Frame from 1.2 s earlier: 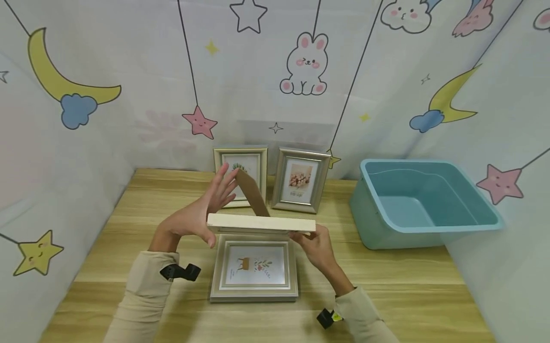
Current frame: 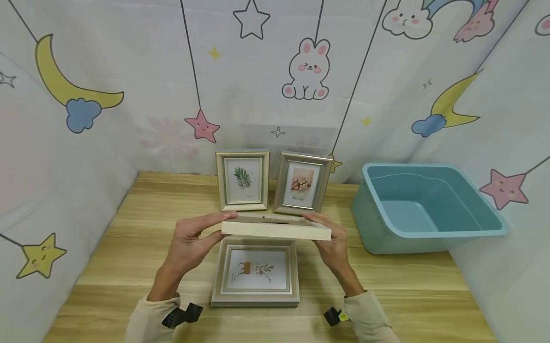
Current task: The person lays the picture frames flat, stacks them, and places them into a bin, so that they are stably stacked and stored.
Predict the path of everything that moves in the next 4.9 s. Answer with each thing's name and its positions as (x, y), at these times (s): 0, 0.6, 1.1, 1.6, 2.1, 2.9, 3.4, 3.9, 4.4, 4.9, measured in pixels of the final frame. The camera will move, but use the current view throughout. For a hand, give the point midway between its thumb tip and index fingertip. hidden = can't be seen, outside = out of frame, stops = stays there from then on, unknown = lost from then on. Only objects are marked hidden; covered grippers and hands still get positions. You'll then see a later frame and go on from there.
cream picture frame with deer print: (276, 228) (272, 223) (269, 222) (265, 224) (272, 227) (263, 245) (257, 261) (257, 263) stops
left hand: (228, 223) (226, 219) (223, 213) (219, 203) (228, 213) (220, 234) (216, 255) (216, 260) (216, 261) (215, 255)
right hand: (300, 223) (314, 217) (308, 216) (302, 217) (309, 219) (297, 236) (288, 254) (284, 258) (283, 259) (286, 256)

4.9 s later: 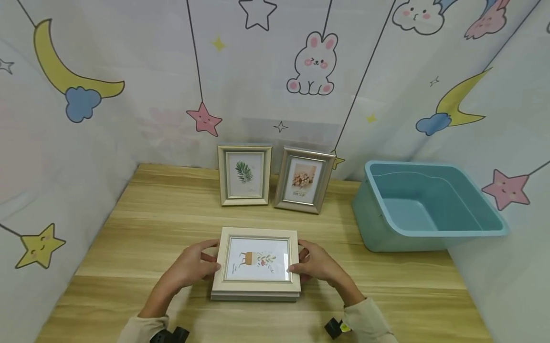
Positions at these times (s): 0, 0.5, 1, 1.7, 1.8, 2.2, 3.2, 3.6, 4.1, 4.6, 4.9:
gold-trimmed picture frame with green leaf print: (245, 175) (245, 175) (245, 175) (244, 175) (243, 175) (241, 177) (247, 173) (252, 178) (253, 175) (255, 182) (255, 185)
left hand: (216, 250) (209, 195) (216, 184) (217, 186) (217, 186) (214, 188) (203, 178) (197, 185) (200, 181) (203, 183) (204, 183)
right hand: (287, 252) (291, 191) (260, 148) (251, 146) (252, 147) (255, 153) (272, 160) (284, 171) (290, 176) (292, 186) (293, 190)

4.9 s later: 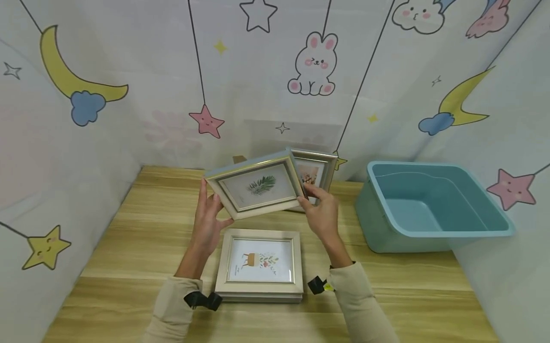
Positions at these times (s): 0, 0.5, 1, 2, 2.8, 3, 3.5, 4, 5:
gold-trimmed picture frame with green leaf print: (257, 186) (261, 192) (263, 196) (272, 207) (282, 226) (285, 225) (289, 216) (287, 217) (277, 211)
left hand: (206, 184) (212, 187) (218, 190) (233, 192) (237, 201) (241, 204) (244, 210) (240, 211) (233, 195)
right hand: (295, 190) (297, 184) (292, 191) (297, 208) (304, 222) (308, 221) (314, 218) (315, 212) (316, 214)

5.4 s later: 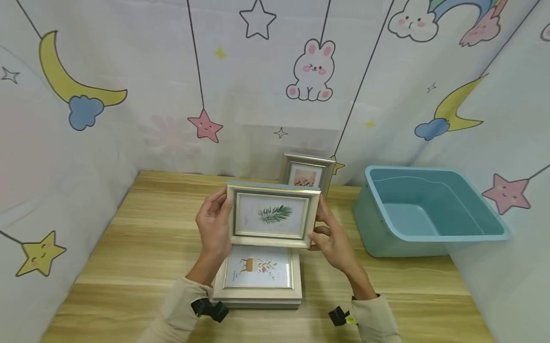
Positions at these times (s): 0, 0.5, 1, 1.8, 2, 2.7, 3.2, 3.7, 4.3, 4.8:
gold-trimmed picture frame with green leaf print: (272, 215) (271, 228) (269, 240) (260, 257) stops
left hand: (228, 192) (227, 215) (225, 227) (218, 247) (218, 249) (218, 250) (218, 213) (255, 183) (277, 188) (278, 187)
right hand: (310, 215) (308, 224) (304, 236) (292, 249) (292, 249) (291, 248) (323, 205) (327, 169) (324, 164) (323, 166)

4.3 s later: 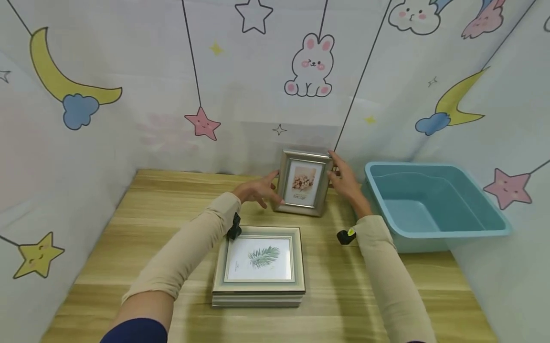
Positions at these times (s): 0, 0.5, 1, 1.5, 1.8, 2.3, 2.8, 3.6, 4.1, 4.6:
silver picture frame with pink flower print: (303, 182) (302, 182) (304, 174) (304, 173) (306, 177) (299, 179) (294, 174) (288, 176) (274, 181) (269, 190)
left hand: (277, 186) (277, 185) (276, 175) (276, 173) (273, 178) (261, 180) (240, 184) (240, 180) (224, 179) (224, 182)
right hand: (323, 161) (322, 163) (326, 155) (331, 158) (333, 163) (330, 172) (327, 175) (324, 186) (316, 193) (307, 199)

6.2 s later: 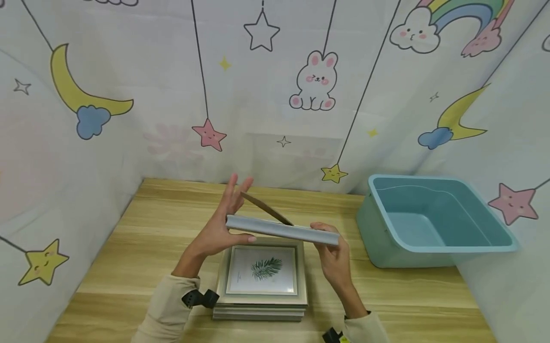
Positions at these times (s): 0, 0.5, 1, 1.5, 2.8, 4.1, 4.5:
silver picture frame with pink flower print: (283, 230) (288, 233) (284, 226) (280, 221) (280, 230) (265, 255) (262, 259)
left hand: (243, 205) (251, 230) (247, 221) (243, 206) (233, 211) (220, 246) (218, 253)
right hand: (307, 231) (314, 232) (318, 224) (320, 222) (319, 230) (301, 250) (297, 252)

